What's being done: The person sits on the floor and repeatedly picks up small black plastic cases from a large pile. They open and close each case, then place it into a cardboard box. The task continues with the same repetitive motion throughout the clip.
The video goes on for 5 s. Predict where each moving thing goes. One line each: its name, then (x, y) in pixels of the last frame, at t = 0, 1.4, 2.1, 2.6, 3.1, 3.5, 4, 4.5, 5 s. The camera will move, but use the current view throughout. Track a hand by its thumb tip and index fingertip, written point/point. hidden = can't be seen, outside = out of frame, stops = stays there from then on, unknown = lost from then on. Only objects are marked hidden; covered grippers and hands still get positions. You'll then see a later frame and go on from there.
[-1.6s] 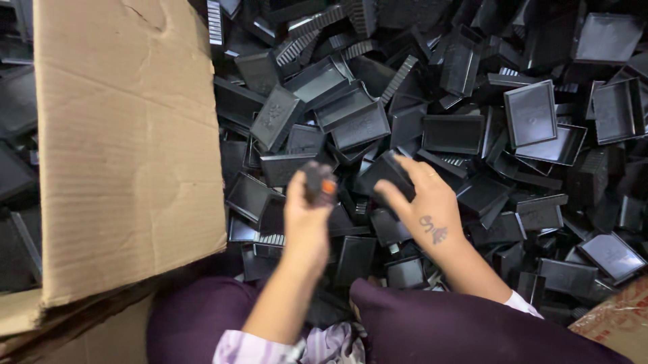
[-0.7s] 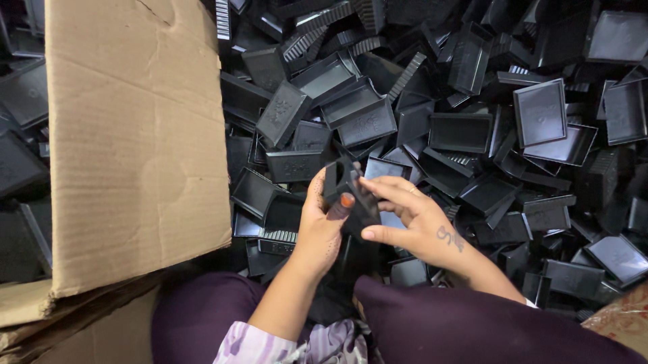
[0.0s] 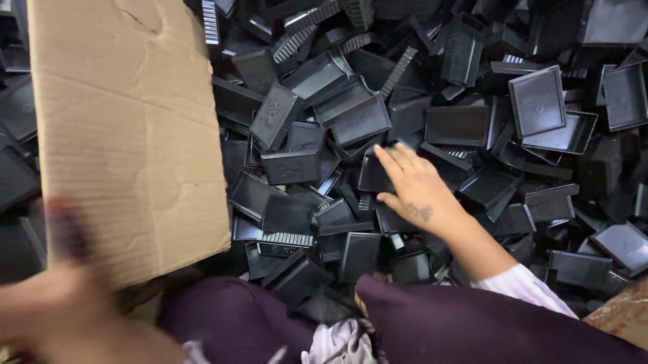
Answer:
black ribbed plastic case: (377, 172) (351, 219) (352, 205) hidden hidden hidden hidden hidden hidden
black ribbed plastic case: hidden hidden hidden hidden (364, 222) (341, 196) (351, 213) (347, 216) (356, 224)
right hand: (379, 200)/(381, 146) (370, 261)/(361, 207) (364, 244)/(365, 198) (361, 270)/(334, 219) (392, 205)/(382, 184) (377, 257)/(356, 205) (367, 228)/(366, 182) (373, 261)/(363, 203) (374, 271)/(361, 220)

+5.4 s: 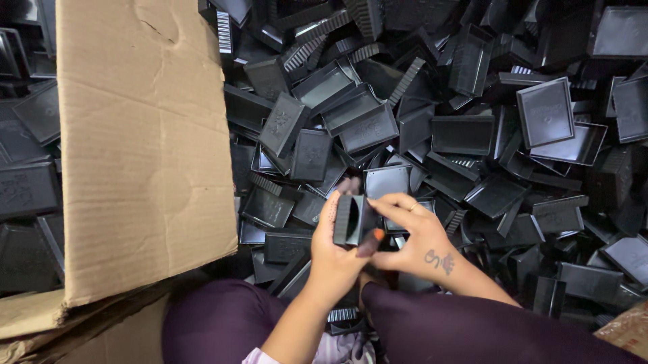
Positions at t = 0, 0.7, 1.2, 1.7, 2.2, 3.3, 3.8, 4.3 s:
black ribbed plastic case: (350, 219) (120, 206) (19, 171) (19, 171) (19, 171) (19, 171) (19, 171) hidden
black ribbed plastic case: hidden hidden (348, 204) (331, 205) (262, 202) (338, 232) (340, 231) (36, 170)
black plastic case half: hidden hidden hidden hidden (360, 189) (374, 188) (357, 213) hidden
left hand: (373, 237)/(345, 184) (193, 243)/(162, 188) (372, 233)/(317, 175) (352, 224)/(324, 183) (297, 193)/(261, 183) (341, 213)/(329, 190) (349, 232)/(336, 196) (263, 200)/(268, 170)
right hand: (375, 256)/(372, 207) (370, 178)/(375, 138) (371, 246)/(378, 208) (367, 246)/(370, 186) (355, 225)/(376, 163) (374, 219)/(369, 167) (363, 252)/(358, 188) (389, 210)/(381, 156)

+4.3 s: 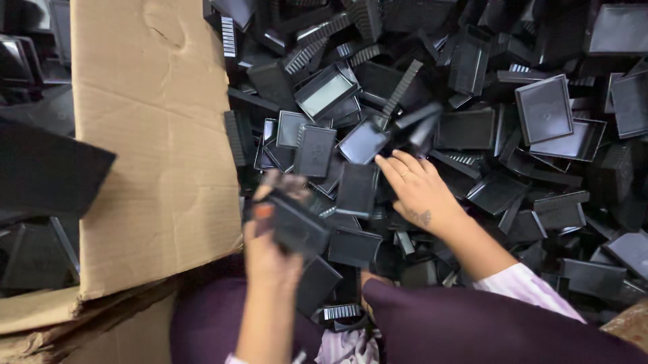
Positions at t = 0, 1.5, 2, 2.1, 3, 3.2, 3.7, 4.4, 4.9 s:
black plastic case: (297, 224) (359, 220) hidden hidden hidden hidden hidden hidden hidden
black ribbed plastic case: hidden hidden hidden hidden (343, 204) (349, 209) (359, 208) (371, 195) hidden
left hand: (267, 199)/(271, 169) (365, 217)/(350, 205) (315, 258)/(311, 209) (323, 266)/(320, 210) (339, 214)/(338, 203) (374, 229)/(335, 198) (367, 233)/(344, 184) (351, 215)/(340, 190) (210, 218)/(173, 215)
right hand: (391, 208)/(382, 155) (365, 242)/(372, 229) (359, 248)/(333, 215) (361, 233)/(340, 205) (395, 187)/(394, 175) (381, 211)/(362, 202) (374, 249)/(357, 197) (380, 216)/(386, 169) (346, 260)/(337, 202)

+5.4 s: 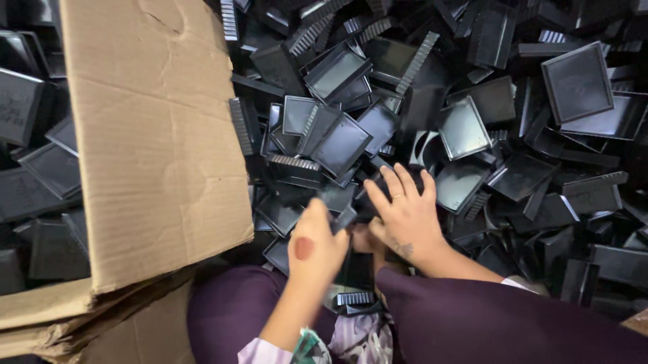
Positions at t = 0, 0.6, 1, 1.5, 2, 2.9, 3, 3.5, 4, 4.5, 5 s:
black plastic case tray: (339, 207) (333, 179) (348, 190) (374, 210) hidden hidden hidden hidden hidden hidden hidden
black ribbed plastic case: (397, 182) (393, 170) (371, 195) (384, 210) (119, 187) hidden hidden hidden hidden hidden hidden
black ribbed plastic case: hidden hidden hidden hidden hidden (279, 190) (287, 192) (354, 193) (257, 180) (193, 128) (30, 158)
black ribbed plastic case half: (296, 170) (296, 170) (296, 170) (296, 170) (296, 170) (298, 170) (319, 173) (362, 193) hidden hidden hidden
black ribbed plastic case: hidden hidden hidden hidden hidden hidden hidden hidden hidden (413, 157) (438, 136)
left hand: (342, 231)/(326, 219) (321, 185)/(328, 180) (352, 204)/(347, 178) (383, 238)/(384, 203) (246, 213)/(154, 203) (297, 190)/(269, 183) (306, 188)/(284, 185) (351, 198)/(338, 172) (290, 187)/(238, 185) (253, 179)/(201, 139) (140, 144)/(29, 155)
right hand: (377, 220)/(370, 181) (404, 179)/(404, 163) (381, 203)/(370, 173) (393, 221)/(391, 167) (386, 180)/(399, 154) (314, 183)/(299, 161) (334, 182)/(325, 159) (375, 217)/(367, 177) (364, 232)/(360, 165) (404, 168)/(406, 143) (427, 171)/(447, 128)

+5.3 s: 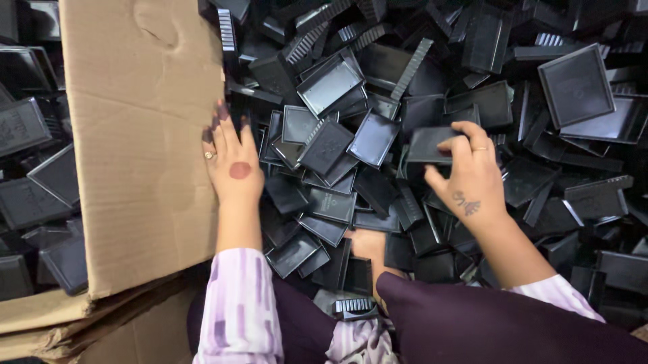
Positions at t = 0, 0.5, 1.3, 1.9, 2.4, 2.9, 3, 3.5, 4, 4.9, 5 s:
black ribbed plastic case: (433, 147) (399, 178) (388, 233) (381, 207) (379, 209) hidden hidden hidden hidden hidden hidden
black plastic case half: hidden (327, 210) (365, 225) (369, 207) hidden hidden hidden hidden hidden hidden hidden
black ribbed plastic case half: hidden hidden hidden hidden hidden hidden hidden (316, 206) (346, 220) (325, 236) (318, 220)
black ribbed plastic case half: hidden hidden hidden hidden hidden hidden hidden (386, 189) (417, 162) hidden hidden
left hand: (253, 153)/(248, 116) (342, 236)/(325, 197) (329, 205)/(387, 201) (373, 230)/(380, 209) (372, 227)/(362, 199) (250, 223)/(223, 211) (302, 238)/(273, 197) (316, 227)/(308, 199) (361, 232)/(319, 230) (303, 215)/(324, 200) (286, 203)/(318, 187)
right hand: (429, 171)/(443, 150) (413, 204)/(411, 148) (401, 260)/(379, 192) (408, 216)/(382, 182) (392, 220)/(391, 186) (376, 309)/(324, 266) (376, 304)/(333, 265) (401, 201)/(419, 183) (396, 202)/(400, 198) (350, 195)/(353, 172) (358, 158)/(372, 129)

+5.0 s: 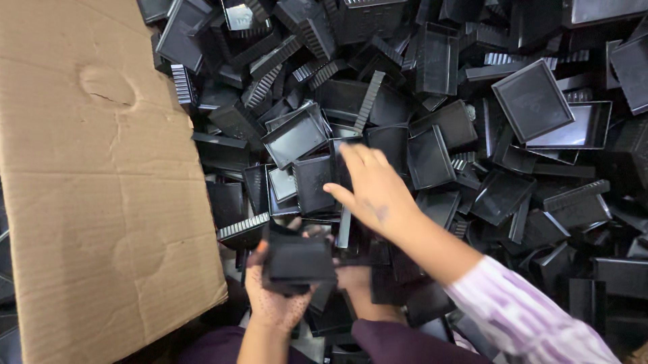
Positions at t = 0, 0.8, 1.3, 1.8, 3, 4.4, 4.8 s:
black ribbed plastic case half: (299, 260) (308, 277) (316, 247) (320, 247) (333, 266) (320, 240) (317, 255)
black plastic case half: hidden (316, 242) (335, 198) (342, 201) hidden hidden hidden
black plastic case cover: hidden hidden hidden hidden (390, 170) (353, 239) (345, 257)
left hand: (262, 246)/(295, 224) (268, 237)/(308, 219) (315, 257)/(293, 210) (317, 268)/(300, 208) (304, 297)/(309, 213) (334, 273)/(305, 212) (347, 284)/(321, 219)
right hand: (331, 191)/(342, 160) (342, 290)/(322, 214) (349, 236)/(352, 205) (347, 253)/(346, 187) (410, 181)/(408, 154) (360, 268)/(364, 218) (357, 297)/(345, 236)

